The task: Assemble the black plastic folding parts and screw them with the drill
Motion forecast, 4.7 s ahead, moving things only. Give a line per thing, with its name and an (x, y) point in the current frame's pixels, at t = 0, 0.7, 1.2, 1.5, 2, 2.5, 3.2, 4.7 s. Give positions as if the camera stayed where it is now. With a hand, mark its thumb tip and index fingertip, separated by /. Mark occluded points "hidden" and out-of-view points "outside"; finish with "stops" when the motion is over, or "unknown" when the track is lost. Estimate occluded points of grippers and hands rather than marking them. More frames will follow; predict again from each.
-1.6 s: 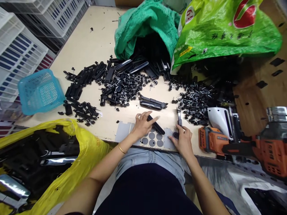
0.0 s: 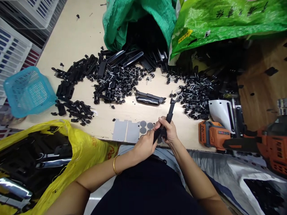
black folding stand body: (157, 134) (158, 131) (152, 117) (147, 117) (147, 117) (145, 117) stops
long black forked arm: (170, 114) (176, 119) (167, 124) (167, 124) (167, 124) (168, 126) (169, 125) (160, 126)
left hand: (157, 140)/(157, 131) (154, 137)/(157, 130) (151, 120)/(156, 115) (139, 108)/(143, 105) (124, 100)/(127, 99) (134, 109)/(133, 103) (132, 118)/(138, 112) (138, 123)/(132, 113)
right hand: (159, 118)/(159, 126) (164, 118)/(164, 125) (177, 110)/(179, 114) (180, 81)/(179, 81) (167, 114)/(169, 111) (158, 118)/(158, 118) (157, 125)/(156, 118) (141, 120)/(132, 113)

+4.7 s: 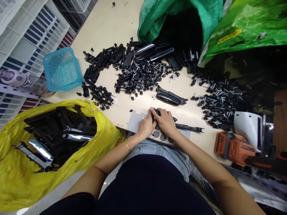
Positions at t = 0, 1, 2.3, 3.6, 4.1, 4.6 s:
black folding stand body: (162, 116) (169, 117) (179, 158) (176, 84) (174, 88) (174, 88)
long black forked arm: (186, 127) (197, 130) (240, 164) hidden hidden hidden
short black hinge link: hidden hidden hidden hidden (123, 87) (161, 122)
left hand: (154, 120)/(150, 109) (158, 133)/(169, 113) (199, 177)/(199, 138) (177, 95)/(181, 83) (124, 90)/(125, 84) (162, 126)/(167, 119)
right hand: (158, 117)/(151, 108) (176, 124)/(175, 114) (202, 139)/(173, 118) unknown

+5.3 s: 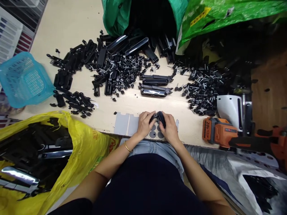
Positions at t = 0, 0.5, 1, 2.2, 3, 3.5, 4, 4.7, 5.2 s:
black folding stand body: (161, 119) (163, 119) (163, 119) (164, 118) (162, 119) (158, 123) (158, 121) (156, 115) (157, 121)
short black hinge link: (152, 118) (155, 115) (156, 116) (157, 114) (156, 117) (148, 116) (147, 114) (145, 131) (152, 140)
long black forked arm: hidden hidden hidden hidden hidden hidden (255, 57) (187, 116) (177, 108)
left hand: (155, 118)/(156, 112) (155, 115)/(157, 109) (156, 116)/(159, 111) (159, 112)/(162, 108) (158, 115)/(159, 111) (149, 115)/(151, 111) (149, 112)/(151, 109) (154, 118)/(155, 115) (169, 127)/(162, 119)
right hand: (161, 122)/(160, 111) (161, 121)/(160, 110) (160, 121)/(160, 111) (161, 121)/(162, 109) (161, 122)/(161, 108) (199, 82)/(201, 77) (231, 65)/(249, 56) (178, 116)/(178, 117) (168, 117)/(167, 116)

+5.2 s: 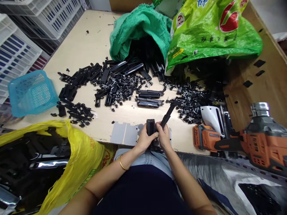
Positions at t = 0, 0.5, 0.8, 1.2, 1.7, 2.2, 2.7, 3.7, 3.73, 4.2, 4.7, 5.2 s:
black folding stand body: (151, 127) (152, 132) (154, 139) (157, 146) (158, 143) (149, 124) (154, 125) (151, 121) (151, 121) (151, 121) (152, 120) (153, 123)
short black hinge link: (147, 147) (156, 157) (155, 165) (152, 177) (145, 154) (140, 140) (139, 140) (141, 127) (141, 127) (141, 126) (142, 127) (143, 132)
long black forked arm: (167, 116) (165, 113) (160, 118) (163, 124) (175, 127) (165, 122) (170, 122) (172, 130) (172, 130) (173, 130) (174, 128) (175, 127)
left hand: (161, 132)/(155, 126) (156, 137)/(155, 131) (155, 145)/(155, 135) (156, 153)/(158, 142) (155, 150)/(156, 141) (146, 125)/(151, 120) (150, 127)/(153, 123) (120, 103)/(124, 102) (120, 103)/(124, 101) (136, 111)/(136, 111) (140, 117)/(140, 115) (143, 122)/(146, 120)
right hand: (159, 123)/(159, 123) (159, 122)/(157, 127) (157, 126)/(157, 134) (157, 131)/(157, 138) (166, 128)/(164, 137) (165, 131)/(167, 135) (155, 129)/(154, 122) (178, 98)/(179, 97) (175, 103)/(176, 103) (164, 123)/(162, 122) (160, 121)/(161, 122) (161, 123)/(161, 123)

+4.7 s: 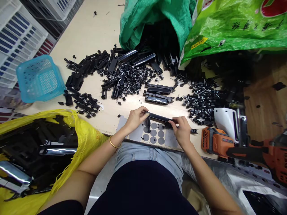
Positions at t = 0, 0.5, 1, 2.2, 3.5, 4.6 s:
black folding stand body: (160, 118) (160, 121) (162, 121) (161, 139) (164, 124) (164, 128)
short black hinge link: (148, 124) (148, 128) hidden (162, 156) hidden hidden
long black forked arm: (184, 128) (185, 128) (182, 129) (188, 117) (188, 113) (179, 124)
left hand: (148, 114)/(149, 112) (150, 119)/(153, 118) (150, 130)/(143, 115) (172, 133)/(168, 141) (163, 132)/(163, 111) (172, 136)/(173, 116)
right hand: (169, 121)/(170, 121) (170, 122)/(170, 122) (152, 124)/(144, 116) (182, 115)/(174, 123) (184, 113)/(179, 114) unknown

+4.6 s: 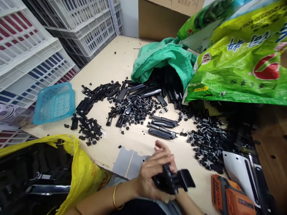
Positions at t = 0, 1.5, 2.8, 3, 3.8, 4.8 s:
black folding stand body: (165, 180) (160, 132) stops
black folding stand body: hidden (169, 168) (163, 165) (163, 166) (165, 166) (163, 167)
short black hinge link: hidden (121, 141) (154, 166) (154, 166) (158, 163) (158, 166)
left hand: (176, 204)/(176, 171) (122, 142)/(124, 136) (158, 166)/(157, 160) (158, 166)/(157, 161) (158, 162)/(159, 158) (160, 162)/(162, 156)

